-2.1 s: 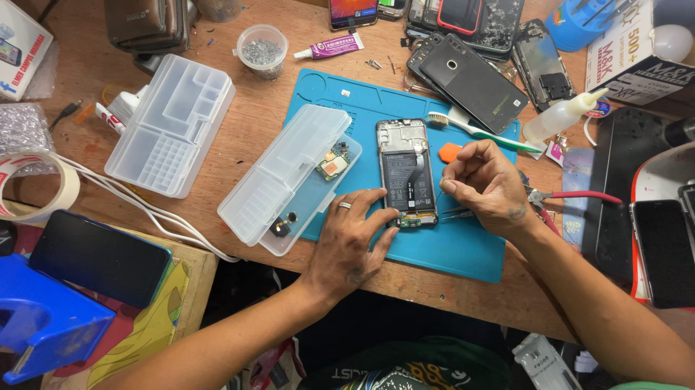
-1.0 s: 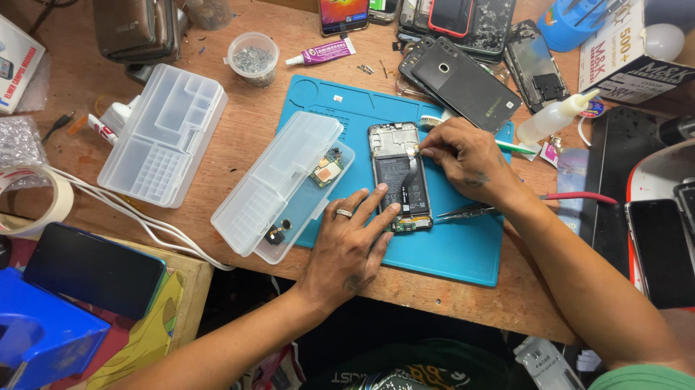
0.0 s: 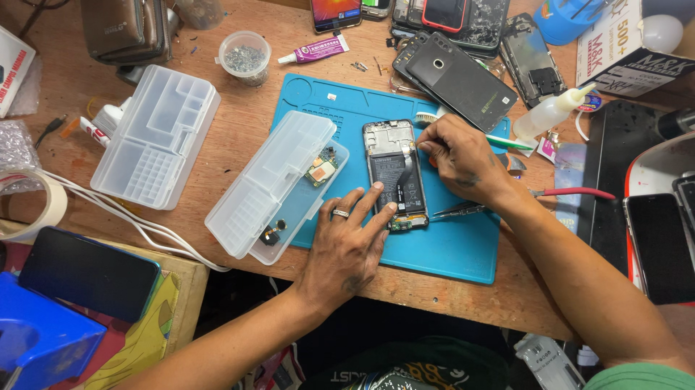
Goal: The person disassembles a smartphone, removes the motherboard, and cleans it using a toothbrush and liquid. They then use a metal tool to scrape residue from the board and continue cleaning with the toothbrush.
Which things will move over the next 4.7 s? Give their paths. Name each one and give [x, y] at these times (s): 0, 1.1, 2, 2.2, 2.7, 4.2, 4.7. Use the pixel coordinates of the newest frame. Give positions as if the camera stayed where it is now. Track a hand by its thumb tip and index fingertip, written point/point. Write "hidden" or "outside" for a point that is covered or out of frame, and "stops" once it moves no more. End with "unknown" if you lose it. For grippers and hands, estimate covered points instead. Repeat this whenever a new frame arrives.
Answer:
left hand: [385, 236]/[390, 208] [385, 235]/[391, 207] [328, 213]/[332, 192] [316, 212]/[289, 144] [300, 179]/[267, 144] [384, 247]/[382, 221] [386, 242]/[383, 218]
right hand: [423, 145]/[424, 142] [442, 140]/[441, 139] [436, 150]/[435, 148] [416, 147]/[416, 148] [345, 147]/[350, 147] [409, 244]/[416, 227] [410, 242]/[418, 226]

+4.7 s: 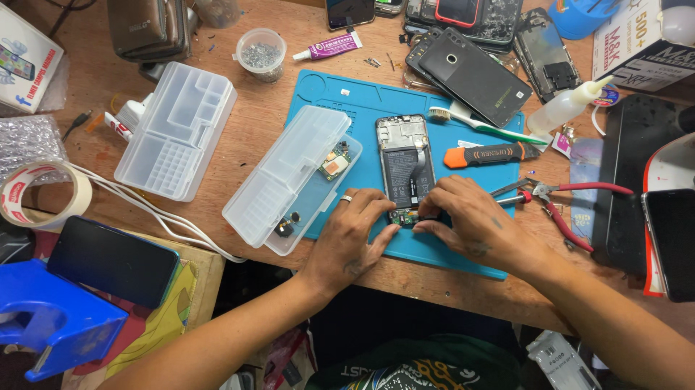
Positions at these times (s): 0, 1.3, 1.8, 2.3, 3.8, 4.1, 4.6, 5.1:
right hand: [419, 232]/[427, 215] [415, 229]/[426, 213] [412, 229]/[425, 211] [412, 229]/[425, 214] [418, 229]/[430, 213] [457, 228]/[458, 211] [419, 318]/[414, 293] [422, 335]/[408, 305]

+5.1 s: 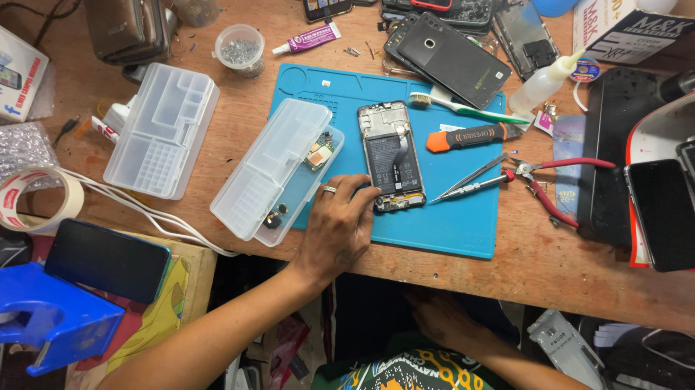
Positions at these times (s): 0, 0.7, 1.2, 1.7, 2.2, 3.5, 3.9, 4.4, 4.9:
small green circuit board: hidden [426, 245] [410, 180] [410, 177] [411, 177] [404, 187] [403, 184] [402, 186] [413, 192]
left hand: [369, 207]/[376, 190] [377, 209]/[381, 190] [406, 185]/[397, 171] [397, 182]/[389, 171] [394, 186]/[394, 176] [393, 188]/[388, 185] stops
right hand: [418, 318]/[403, 289] [442, 253]/[442, 238] [423, 172]/[416, 164] [428, 189]/[422, 167] [433, 187]/[423, 169] [422, 199]/[413, 180] [423, 195]/[416, 178] stops

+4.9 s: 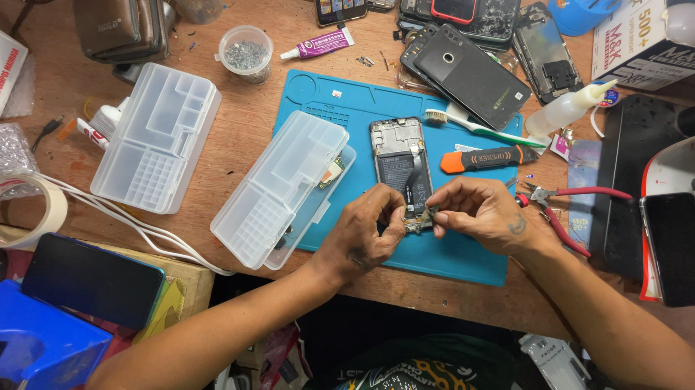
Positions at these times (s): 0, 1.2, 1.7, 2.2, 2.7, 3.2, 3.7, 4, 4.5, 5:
right hand: [438, 217]/[430, 203] [444, 221]/[443, 210] [440, 228]/[438, 208] [432, 237]/[433, 216] [431, 236]/[433, 213] [432, 238]/[434, 213] [437, 235]/[441, 204] [435, 235]/[442, 204] stops

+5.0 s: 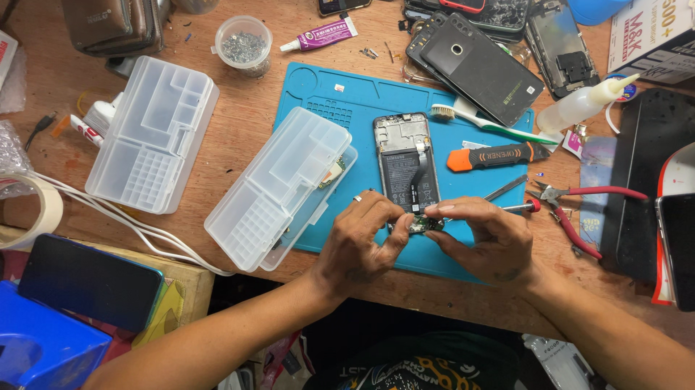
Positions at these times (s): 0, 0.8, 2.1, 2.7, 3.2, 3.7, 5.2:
small green circuit board: [425, 224] [424, 219] [414, 225] [418, 219] [408, 203] hidden [392, 196]
left hand: [411, 219]/[401, 221] [404, 217]/[397, 217] [398, 222]/[392, 220] [416, 236]/[406, 230] [411, 220]/[402, 218] [402, 208]/[393, 211] [405, 205]/[394, 213]
right hand: [435, 241]/[444, 210] [437, 237]/[447, 206] [417, 246]/[435, 219] [417, 244]/[444, 214] [412, 240]/[435, 205] outside outside

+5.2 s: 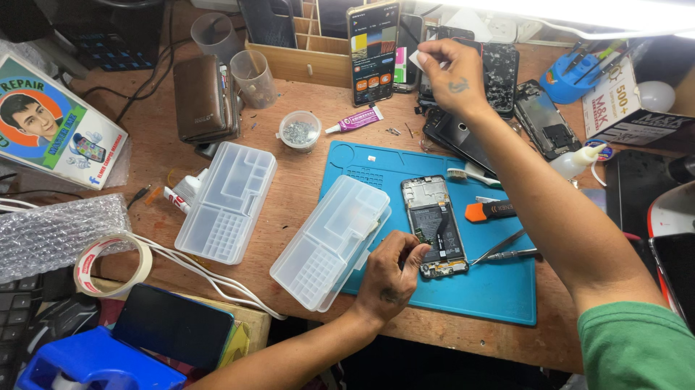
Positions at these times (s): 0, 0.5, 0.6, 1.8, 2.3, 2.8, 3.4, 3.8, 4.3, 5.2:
small green circuit board: [418, 241] [419, 236] [420, 236] [422, 237] [425, 242] [440, 258] [450, 280] [452, 278] [455, 274] [458, 292]
left hand: [430, 247]/[420, 255] [429, 247]/[419, 254] [429, 247]/[419, 253] [432, 249]/[422, 255] [432, 254]/[422, 253] [443, 272]/[430, 272] [445, 270]/[438, 266] [445, 272]/[435, 267] [449, 281]/[441, 267] [455, 303]/[446, 292]
right hand: [420, 55]/[421, 46] [392, 102]/[406, 79] [388, 103]/[405, 77] [397, 77]/[416, 43] [456, 215]/[451, 195] [450, 278]/[437, 246] [463, 294]/[444, 265] [466, 282]/[449, 263] [469, 272]/[453, 260] [591, 226]/[590, 213]

